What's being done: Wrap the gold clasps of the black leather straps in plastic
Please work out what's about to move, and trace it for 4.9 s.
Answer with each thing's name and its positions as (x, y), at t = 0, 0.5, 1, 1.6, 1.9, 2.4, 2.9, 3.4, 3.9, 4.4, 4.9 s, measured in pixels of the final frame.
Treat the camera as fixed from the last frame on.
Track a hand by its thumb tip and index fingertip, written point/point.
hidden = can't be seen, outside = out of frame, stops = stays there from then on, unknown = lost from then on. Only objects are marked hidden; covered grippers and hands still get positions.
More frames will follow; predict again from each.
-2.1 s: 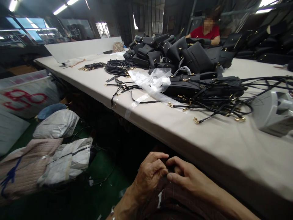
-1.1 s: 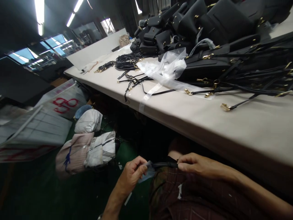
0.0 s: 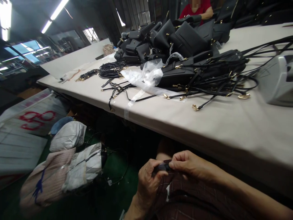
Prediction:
black leather strap with gold clasps: (164, 166) (170, 173) (171, 171) (175, 172) (173, 171) (170, 168) (172, 176) (172, 180) (173, 177) (174, 177) (172, 172)
translucent plastic sleeve: (158, 169) (163, 173) (164, 173) (166, 172) (167, 171) (163, 174) (164, 178) (167, 183) (167, 177) (169, 179) (169, 174)
left hand: (167, 173)/(163, 165) (163, 166)/(165, 172) (168, 171)/(174, 171) (171, 168)/(170, 173) (166, 167)/(166, 172) (176, 183)/(172, 162) (170, 185)/(171, 165) (171, 173)/(164, 176) (166, 166)/(168, 167) (168, 177)/(171, 176) (170, 175)/(168, 179)
right hand: (169, 164)/(178, 171) (177, 180)/(176, 179) (170, 173)/(179, 176) (178, 177)/(178, 173) (179, 170)/(187, 173) (178, 165)/(185, 171) (177, 173)/(183, 178) (175, 173)/(184, 180) (180, 176)/(181, 181) (183, 175)/(184, 180) (180, 173)/(180, 178)

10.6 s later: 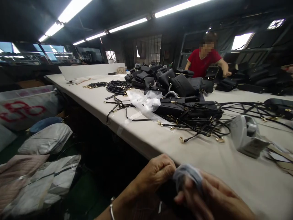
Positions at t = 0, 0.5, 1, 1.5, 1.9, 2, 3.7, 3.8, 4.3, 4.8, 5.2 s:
black leather strap with gold clasps: (188, 177) (174, 153) (163, 189) (172, 149) (168, 163) (168, 183) (166, 191) (168, 191) (194, 198) (197, 200) (188, 188)
translucent plastic sleeve: (189, 174) (177, 152) (161, 187) (173, 147) (168, 162) (167, 181) (167, 189) (169, 190) (191, 185) (193, 186) (188, 184)
left hand: (179, 167)/(174, 177) (170, 189)/(173, 197) (158, 173)/(153, 179) (171, 183)/(174, 191) (141, 183)/(146, 185) (145, 178)/(143, 172) (161, 176)/(160, 179) (165, 182)/(163, 189) (181, 195)/(175, 186) (196, 212)/(197, 194) (184, 196)/(174, 187)
right hand: (196, 180)/(179, 189) (170, 170)/(164, 165) (164, 177)/(159, 214) (165, 161)/(160, 148) (166, 180)/(170, 181) (161, 194)/(170, 203) (169, 197)/(178, 216) (173, 191)/(179, 217) (193, 166)/(195, 199) (192, 163)/(192, 192) (188, 160)/(184, 172)

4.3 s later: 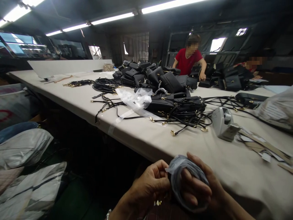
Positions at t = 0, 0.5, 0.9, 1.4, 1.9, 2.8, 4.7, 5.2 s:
black leather strap with gold clasps: (187, 182) (189, 183) (180, 175) (177, 142) (179, 145) (177, 144) hidden hidden
translucent plastic sleeve: (183, 171) (185, 171) (181, 171) (177, 141) (180, 146) (178, 145) hidden hidden
left hand: (175, 181)/(169, 175) (189, 193)/(189, 178) (178, 182)/(169, 176) (179, 153)/(183, 150) (177, 152)/(178, 151) (177, 149)/(179, 148) unknown
right hand: (185, 154)/(188, 182) (183, 152)/(185, 177) (180, 150)/(176, 161) (181, 146)/(181, 151) (184, 137)/(182, 137) (180, 142)/(180, 144) outside unknown

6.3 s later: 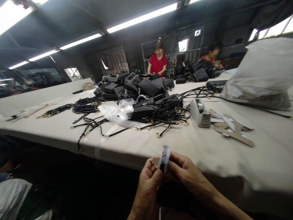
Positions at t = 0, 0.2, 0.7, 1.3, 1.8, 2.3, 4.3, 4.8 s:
black leather strap with gold clasps: (165, 160) (168, 162) (171, 164) (169, 161) (169, 166) (167, 169) hidden hidden
translucent plastic sleeve: (165, 158) (170, 159) (173, 162) (171, 160) (171, 165) (169, 168) hidden hidden
brown cardboard strip: (156, 161) (160, 162) (160, 167) (164, 169) (163, 175) (163, 179) hidden hidden
left hand: (162, 170)/(161, 161) (167, 173)/(166, 169) (166, 173)/(167, 175) (169, 174)/(166, 169) (163, 177)/(163, 177) (157, 176)/(163, 182) unknown
right hand: (164, 163)/(160, 163) (168, 171)/(162, 164) (173, 170)/(168, 173) (168, 173)/(163, 164) (164, 180)/(161, 173) (163, 179)/(161, 176) (209, 105)/(209, 107) (205, 107)/(205, 111)

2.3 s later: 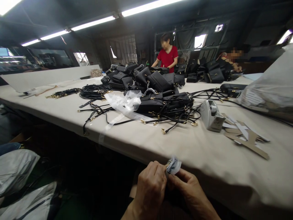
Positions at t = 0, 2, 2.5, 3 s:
black leather strap with gold clasps: (173, 166) hidden hidden (162, 151)
translucent plastic sleeve: (174, 165) hidden hidden (163, 150)
brown cardboard strip: (167, 174) hidden hidden (159, 155)
right hand: (168, 175)/(165, 171) (226, 108)/(225, 111) (219, 109)/(218, 113) (214, 127)/(218, 132)

